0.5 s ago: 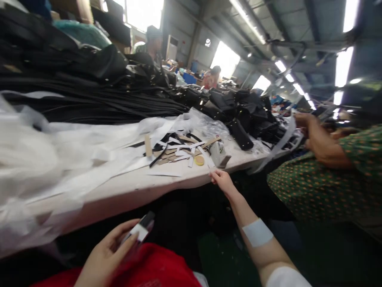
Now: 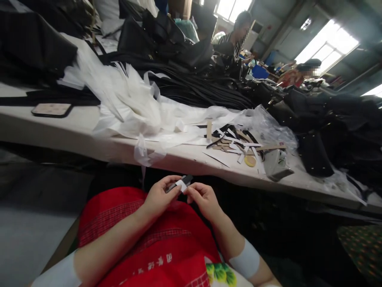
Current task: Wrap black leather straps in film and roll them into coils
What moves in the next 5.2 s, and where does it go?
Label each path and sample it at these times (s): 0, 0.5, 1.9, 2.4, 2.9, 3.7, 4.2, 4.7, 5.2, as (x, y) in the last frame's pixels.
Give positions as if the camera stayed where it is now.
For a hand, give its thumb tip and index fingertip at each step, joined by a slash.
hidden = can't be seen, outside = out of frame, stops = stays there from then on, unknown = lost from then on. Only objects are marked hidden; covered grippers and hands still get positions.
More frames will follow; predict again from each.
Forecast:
film-wrapped coiled black strap: (180, 185) (182, 186) (292, 122) hidden hidden hidden hidden hidden hidden
translucent white film sleeve: hidden hidden hidden hidden hidden (194, 122) (198, 123) (206, 134) (208, 168)
right hand: (188, 189)/(184, 195) (184, 192)/(184, 200) (292, 123)/(283, 127) (220, 169)/(218, 172) (229, 167)/(227, 167) (224, 158)/(223, 158) (225, 157)/(223, 159) (228, 153)/(223, 158) (232, 139)/(228, 137)

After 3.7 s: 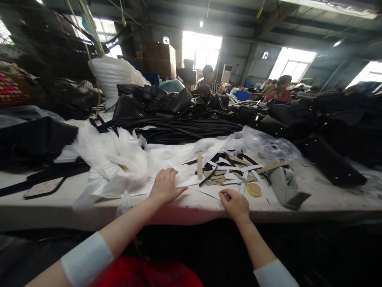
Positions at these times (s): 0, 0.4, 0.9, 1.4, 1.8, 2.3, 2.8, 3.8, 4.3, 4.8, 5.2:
translucent white film sleeve: (179, 163) (184, 162) (186, 178) (195, 221) (174, 227) (179, 253) (161, 250) (175, 252) (180, 246) (185, 241) (174, 248)
left hand: (184, 186)/(178, 174) (176, 165)/(177, 164) (179, 179)/(176, 188) (158, 265)/(162, 259) (169, 242)/(176, 239) (158, 259)/(164, 251) (166, 234)/(174, 237) (178, 251)/(178, 230) unknown
right hand: (222, 193)/(221, 194) (222, 193)/(222, 194) (222, 190)/(219, 195) (216, 176)/(213, 174) outside/(147, 278) (204, 209)/(196, 205) outside/(157, 282) (186, 244)/(186, 249) (209, 227)/(206, 229) (249, 191)/(256, 187) (189, 243)/(189, 227)

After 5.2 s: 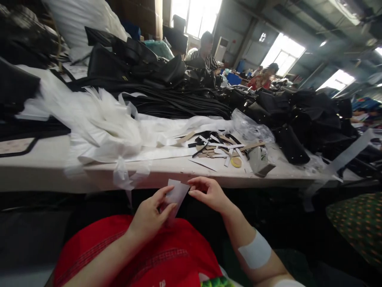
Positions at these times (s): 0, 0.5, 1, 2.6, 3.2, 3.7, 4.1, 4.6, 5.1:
translucent white film sleeve: (175, 198) (173, 201) (172, 200) (156, 178) (159, 158) (157, 155) (157, 151) (178, 173) (183, 214)
long black leather strap: hidden hidden hidden hidden (179, 104) (174, 103) (183, 112) (204, 135) (197, 162)
left hand: (174, 203)/(172, 188) (172, 208)/(177, 211) (176, 210)/(173, 223) (158, 182)/(161, 188) (155, 161)/(158, 159) (154, 158)/(157, 157) (155, 154)/(159, 157) (197, 160)/(195, 169) (183, 227)/(170, 243)
right hand: (189, 193)/(187, 184) (181, 200)/(182, 201) (174, 207)/(181, 206) (162, 170)/(163, 168) (178, 109)/(180, 105) (172, 106)/(172, 104) unknown

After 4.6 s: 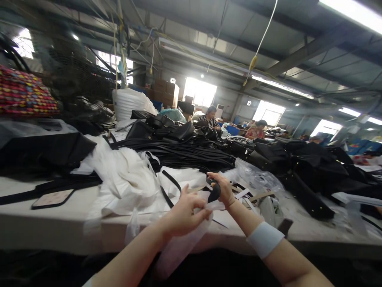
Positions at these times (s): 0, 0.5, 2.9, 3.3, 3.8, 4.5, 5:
translucent white film sleeve: (194, 227) (198, 282) outside outside stops
long black leather strap: (214, 188) (209, 215) (227, 229) (229, 237) (225, 235) (229, 237) (225, 232)
left hand: (210, 213)/(208, 223) outside outside outside outside outside outside

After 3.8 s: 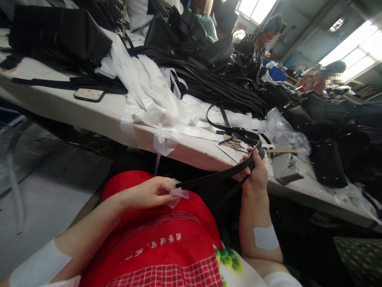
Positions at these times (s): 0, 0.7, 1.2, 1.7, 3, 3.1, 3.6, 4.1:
translucent white film sleeve: (177, 195) (179, 196) (178, 195) (182, 195) (191, 196) (191, 198) (190, 199) hidden
long black leather strap: (247, 163) (250, 165) (247, 161) (244, 149) (234, 149) (233, 149) (229, 152) (237, 154)
left hand: (179, 200)/(173, 206) (181, 202)/(174, 209) (180, 200)/(175, 206) (181, 199)/(175, 205) (191, 198)/(185, 205) (189, 200)/(183, 208) (189, 198)/(193, 203) unknown
right hand: (256, 149)/(249, 150) (260, 149)/(254, 149) (255, 147)/(248, 148) (249, 141)/(244, 142) (220, 157)/(217, 154) (220, 158)/(217, 155) (215, 162)/(214, 160) (231, 155)/(229, 153)

